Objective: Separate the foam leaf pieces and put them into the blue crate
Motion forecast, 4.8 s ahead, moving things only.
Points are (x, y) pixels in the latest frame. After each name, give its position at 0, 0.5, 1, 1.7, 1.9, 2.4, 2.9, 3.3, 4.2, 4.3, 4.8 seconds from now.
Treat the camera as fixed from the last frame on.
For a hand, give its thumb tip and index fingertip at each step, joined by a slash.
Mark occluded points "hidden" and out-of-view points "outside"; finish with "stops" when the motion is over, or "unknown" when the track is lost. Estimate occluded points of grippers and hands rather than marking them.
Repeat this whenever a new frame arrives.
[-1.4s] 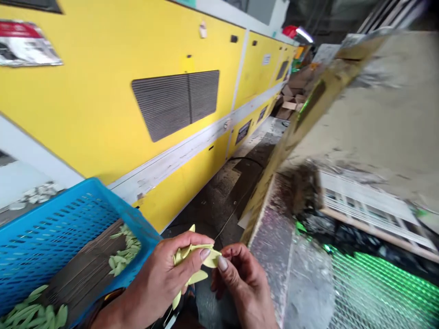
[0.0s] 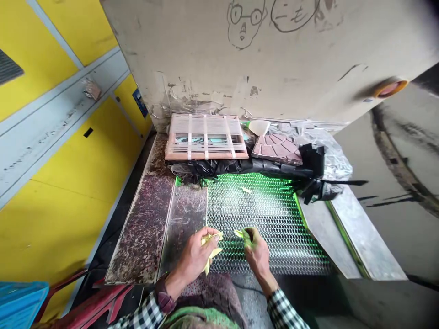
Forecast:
bunch of yellow-green foam leaves: (212, 249) (246, 261) (249, 263) (255, 274) (251, 265) (245, 254) (234, 247) (243, 253) (240, 255) (242, 252) (235, 250)
yellow-green foam leaf: (239, 234) (305, 226) (305, 226) hidden hidden hidden hidden hidden hidden hidden hidden
yellow-green foam leaf: hidden hidden hidden hidden (253, 241) (251, 214) (251, 214) (251, 214) hidden hidden hidden
yellow-green foam leaf: hidden hidden hidden hidden hidden hidden (251, 233) (249, 181) (249, 181) (249, 181) hidden
left hand: (220, 235)/(219, 238) (247, 244)/(245, 248) (254, 247)/(250, 246) (262, 265)/(264, 268) (256, 257)/(259, 260) (253, 247)/(252, 248) (237, 240)/(238, 242) (242, 240)/(243, 243) (238, 235)/(239, 239) (241, 233)/(242, 238) (234, 231)/(233, 235)
right hand: (244, 230)/(243, 234) (254, 247)/(254, 256) (255, 245)/(258, 254) (250, 247)/(253, 253) (250, 231)/(251, 239) (249, 242)/(252, 247) (249, 226)/(249, 233) (249, 235)/(250, 242) (257, 229)/(254, 227) (252, 237)/(249, 240) (255, 235)/(252, 236)

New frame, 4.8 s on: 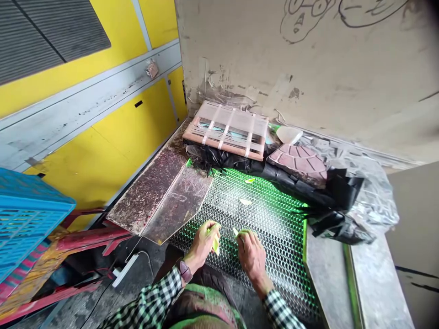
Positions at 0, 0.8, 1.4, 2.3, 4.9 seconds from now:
bunch of yellow-green foam leaves: (215, 241) (218, 239) (218, 238) (219, 238) (204, 243)
yellow-green foam leaf: (236, 232) (246, 202) (246, 202) hidden hidden
yellow-green foam leaf: hidden (241, 230) (250, 206) hidden hidden
yellow-green foam leaf: hidden hidden (239, 233) (248, 196) hidden
left hand: (220, 224)/(219, 228) (219, 221)/(220, 226) (220, 223)/(222, 224) (222, 228)/(221, 228) (210, 227)/(213, 236)
right hand: (240, 237)/(238, 238) (234, 242)/(232, 243) (239, 237)/(240, 240) (243, 234)/(241, 240) (231, 223)/(237, 224)

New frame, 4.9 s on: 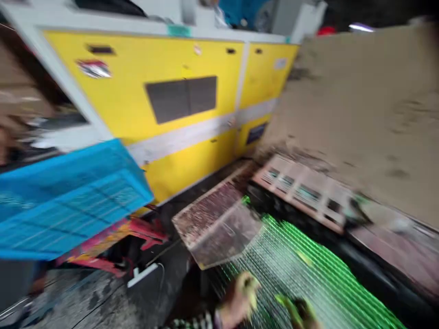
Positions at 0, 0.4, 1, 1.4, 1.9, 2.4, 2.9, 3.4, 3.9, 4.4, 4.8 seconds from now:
bunch of yellow-green foam leaves: (252, 292) (267, 299) (263, 292) (267, 287) (269, 291) (266, 297) (267, 299) (267, 291) (263, 277) (274, 290) (281, 296)
yellow-green foam leaf: (281, 300) (303, 281) (303, 281) (303, 281) hidden hidden hidden hidden hidden hidden hidden
yellow-green foam leaf: hidden hidden (292, 294) (305, 276) (305, 276) hidden hidden hidden hidden hidden hidden
yellow-green foam leaf: hidden hidden hidden (285, 292) (307, 290) (307, 290) (307, 290) hidden hidden hidden hidden
yellow-green foam leaf: hidden hidden hidden hidden hidden (293, 308) (301, 289) (301, 289) (301, 289) hidden hidden
yellow-green foam leaf: hidden hidden hidden hidden hidden hidden hidden hidden (302, 296) (315, 272) (315, 272)
left hand: (263, 278)/(262, 290) (274, 280)/(274, 293) (273, 278)/(270, 279) (279, 274)/(275, 278) (276, 281)/(276, 274) (270, 287)/(269, 281) (273, 290)/(273, 278) (276, 288)/(272, 294) (271, 277)/(270, 269) (270, 278)/(268, 269) (286, 292)/(280, 298)
right hand: (286, 289)/(291, 296) (274, 302)/(272, 309) (296, 305)/(294, 308) (290, 303)/(288, 310) (276, 295)/(272, 301) (291, 299)/(288, 309) (273, 298)/(269, 312) (281, 300)/(280, 316) (294, 306)/(290, 312) (287, 296)/(286, 305) (292, 301)/(291, 306)

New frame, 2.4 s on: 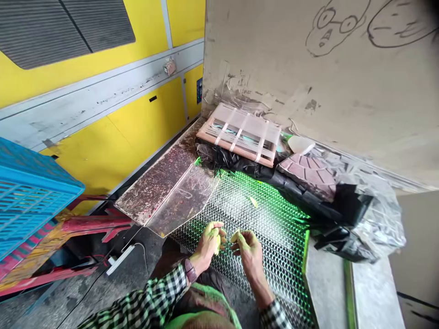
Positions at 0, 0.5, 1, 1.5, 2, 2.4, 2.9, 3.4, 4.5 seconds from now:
bunch of yellow-green foam leaves: (219, 238) (219, 240) (220, 234) (215, 224) (225, 231) (230, 232) (227, 240) (228, 238) hidden
yellow-green foam leaf: (238, 237) (243, 221) (243, 221) (243, 221) hidden hidden hidden hidden hidden
yellow-green foam leaf: hidden hidden hidden (245, 225) (252, 204) (252, 204) hidden hidden hidden
yellow-green foam leaf: hidden hidden hidden hidden hidden hidden (241, 229) (249, 208) hidden
yellow-green foam leaf: hidden hidden hidden hidden hidden hidden hidden (239, 235) (260, 199)
left hand: (222, 230)/(222, 225) (223, 232)/(223, 222) (226, 229)/(224, 234) (222, 222)/(221, 216) (221, 223)/(220, 216) (233, 228)/(230, 234) (226, 233)/(225, 240) (226, 232)/(228, 234) (230, 218)/(234, 218)
right hand: (237, 231)/(236, 238) (223, 238)/(223, 247) (229, 236)/(230, 245) (239, 235)/(238, 239) (234, 230)/(234, 236) (237, 232)/(238, 235) (243, 231)/(243, 232) (241, 234)/(241, 238) (226, 239)/(223, 238)

